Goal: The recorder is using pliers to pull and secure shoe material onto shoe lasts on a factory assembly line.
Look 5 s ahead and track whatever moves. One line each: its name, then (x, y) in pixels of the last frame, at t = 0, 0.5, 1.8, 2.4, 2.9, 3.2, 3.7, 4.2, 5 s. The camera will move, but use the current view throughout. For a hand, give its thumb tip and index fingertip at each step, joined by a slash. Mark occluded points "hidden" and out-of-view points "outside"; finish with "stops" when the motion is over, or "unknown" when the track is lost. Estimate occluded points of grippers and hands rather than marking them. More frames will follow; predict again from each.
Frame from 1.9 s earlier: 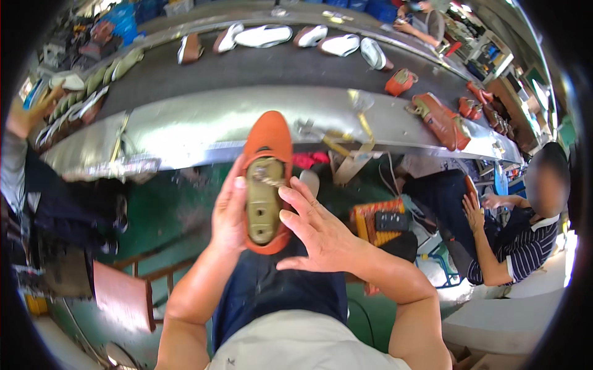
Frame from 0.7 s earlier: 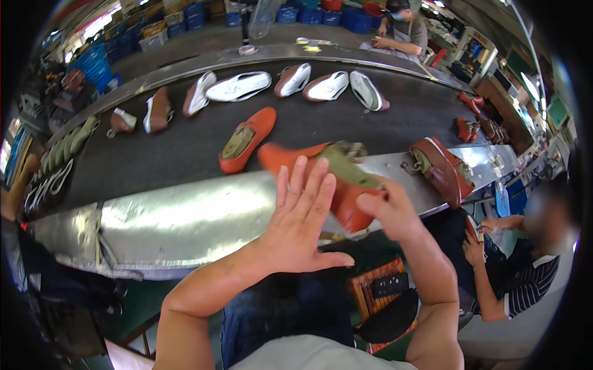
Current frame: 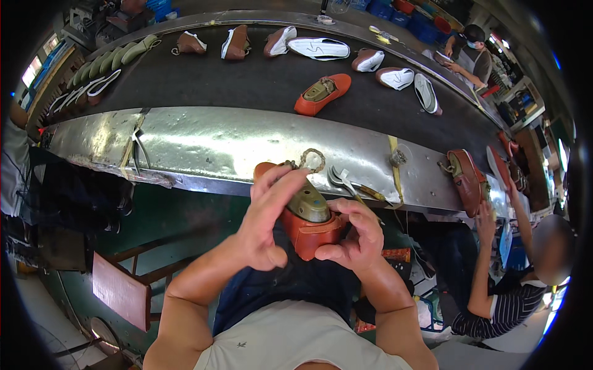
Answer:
orange loafer on a last: (301, 213) (291, 215) (385, 102) (389, 109) stops
brown shoe with white lining: (319, 48) (319, 48) (319, 48) (332, 50) (316, 49) (290, 70) (210, 139) (212, 144) (233, 306)
brown shoe with white lining: (279, 42) (279, 42) (279, 42) (279, 42) (294, 38) (267, 61) (184, 124) (176, 132) (176, 132)
metal lasting pliers: (356, 189) (356, 189) (356, 189) (356, 189) (344, 189) (338, 195) (317, 274) (309, 288) (271, 310)
left hand: (298, 257)/(312, 195) (287, 203)/(315, 199) (281, 90)/(273, 83) (317, 60)/(305, 43) (303, 60)/(284, 58) (273, 85)/(255, 82) (187, 176)/(171, 151) (243, 110)/(233, 102) (239, 292)/(241, 266)
right hand: (314, 259)/(346, 214) (291, 248)/(294, 215) (377, 111)/(388, 92) (347, 205)/(352, 175) (343, 204)/(352, 177) (349, 216)/(353, 190) (310, 290)/(312, 281) (299, 304)/(302, 292) (270, 330)/(265, 319)

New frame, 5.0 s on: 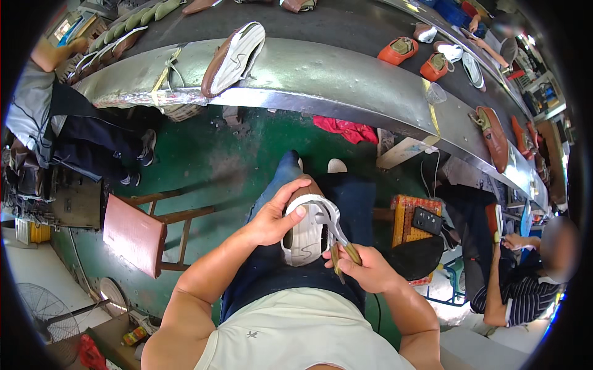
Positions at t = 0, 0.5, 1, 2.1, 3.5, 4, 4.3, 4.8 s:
brown shoe with white lining: (304, 225) (300, 216) (302, 211) (301, 209) (340, 229) (347, 224) stops
metal lasting pliers: (338, 239) (329, 212) (327, 212) (338, 204) (338, 252) (357, 239) (366, 248) (362, 227)
left hand: (306, 213)/(308, 184) (300, 194)/(302, 173) (296, 195)/(299, 174) (293, 200)/(287, 178) (314, 219)/(321, 218) (329, 233)/(332, 215) (333, 243)/(347, 226) (328, 243)/(327, 220)
right hand: (339, 261)/(329, 251) (329, 228)/(331, 225) (324, 228)/(330, 216) (332, 225)/(337, 219) (347, 268)/(351, 258) (366, 257)/(369, 242) (373, 268)/(375, 268) (368, 243)/(368, 241)

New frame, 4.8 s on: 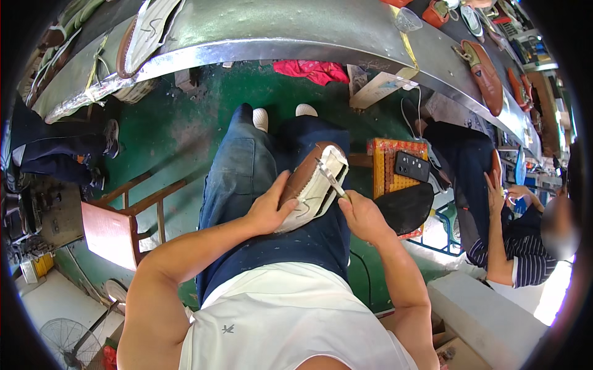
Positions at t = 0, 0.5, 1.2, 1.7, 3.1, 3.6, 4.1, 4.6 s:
metal lasting pliers: (335, 183) (355, 202) (356, 212) (321, 199) (319, 209) (338, 173) (316, 195) (306, 219)
left hand: (297, 206)/(293, 178) (280, 207)/(290, 156) (335, 133)/(320, 130) (284, 194)/(287, 188) (297, 193)/(306, 167) (302, 192)/(316, 174) (300, 194)/(287, 163) (292, 221)/(284, 176)
right hand: (343, 203)/(344, 199) (354, 216)/(343, 217) (347, 232)/(347, 225) (334, 228)/(335, 209) (313, 219)/(308, 221) (339, 189)/(338, 201) (324, 206)/(329, 205) (317, 228)/(324, 224)

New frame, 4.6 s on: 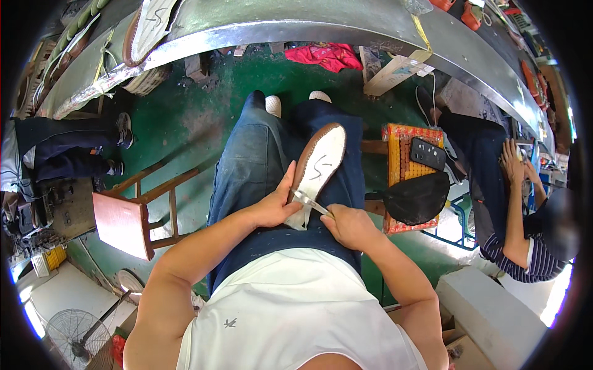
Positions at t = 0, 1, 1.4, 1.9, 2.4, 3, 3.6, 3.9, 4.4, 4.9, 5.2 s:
brown shoe with white lining: (316, 174) (275, 77) outside outside outside outside stops
brown shoe with white lining: (150, 28) (150, 28) (150, 28) (150, 28) (150, 28) (158, 33) (241, 161) (238, 167) (245, 160) (251, 159) (251, 160)
metal lasting pliers: (315, 205) (346, 186) (346, 177) (357, 146) (356, 145) (349, 169) (312, 174) (284, 176) (277, 142) (283, 153) (260, 136)
left hand: (301, 208)/(292, 162) (244, 72)/(286, 75) outside outside outside outside (238, 137)/(232, 105) (232, 147)/(232, 114) (238, 131)/(235, 109) stops
right hand: (326, 214)/(333, 211) (353, 192)/(340, 200) (355, 183)/(342, 194) (365, 151)/(351, 165) (366, 148)/(351, 163) (360, 172)/(342, 188) (311, 202)/(311, 196) (283, 199)/(276, 193) (279, 161)/(285, 153) (291, 176)/(297, 170) (270, 158)/(280, 157)

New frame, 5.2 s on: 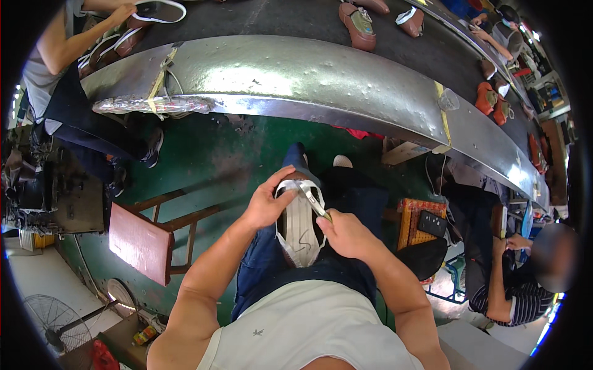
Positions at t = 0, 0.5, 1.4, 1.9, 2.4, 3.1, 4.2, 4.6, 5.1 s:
brown shoe with white lining: (300, 220) (310, 221) (342, 233) (344, 229) (345, 228) (343, 228) (338, 228) (336, 230) (340, 227)
metal lasting pliers: (316, 203) (338, 225) (348, 249) (359, 232) (368, 239) (356, 234) (366, 242) (360, 229) (359, 233)
left hand: (291, 193)/(291, 171) (290, 235)/(298, 223) (325, 222)/(332, 223) (328, 224)/(329, 216) (336, 238)/(347, 220) (328, 239)/(322, 221) (334, 200)/(340, 209) (327, 205)/(332, 210) (349, 211)/(347, 205)
right hand: (322, 224)/(327, 223) (326, 244)/(330, 236) (359, 266)/(363, 257) (366, 252)/(372, 232) (374, 255)/(376, 252) (356, 246)/(358, 247) (369, 261)/(368, 252) (363, 245)/(370, 245) (357, 249)/(357, 250)

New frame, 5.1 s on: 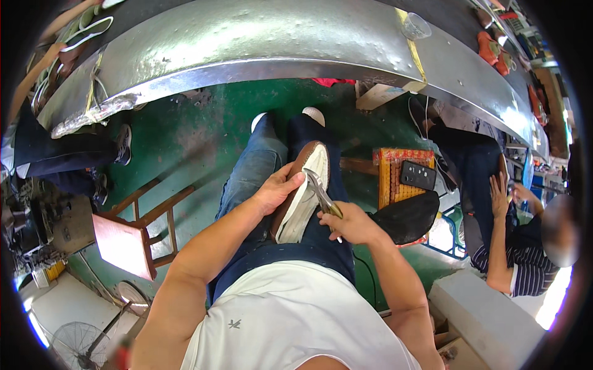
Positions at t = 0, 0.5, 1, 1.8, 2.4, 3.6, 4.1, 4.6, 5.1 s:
brown shoe with white lining: (301, 192) (304, 195) (307, 196) (304, 194) (306, 197) (318, 196) (320, 181) (334, 43) outside
metal lasting pliers: (323, 197) (327, 207) (336, 175) (341, 206) (328, 223) (338, 216) (359, 216) (437, 117) (460, 71)
left hand: (305, 173)/(308, 165) (316, 178)/(314, 168) (322, 177)/(313, 168) (321, 180)/(313, 170) (321, 189)/(314, 175) (307, 221)/(296, 184) (299, 206)/(303, 164) (301, 28)/(348, 35) outside
right hand: (322, 216)/(324, 217) (328, 218)/(319, 221) (343, 186)/(344, 195) (349, 228)/(353, 227) (336, 240)/(343, 229) (338, 239)/(343, 239) (363, 226)/(352, 233) (433, 143)/(442, 132) (462, 81)/(471, 80)

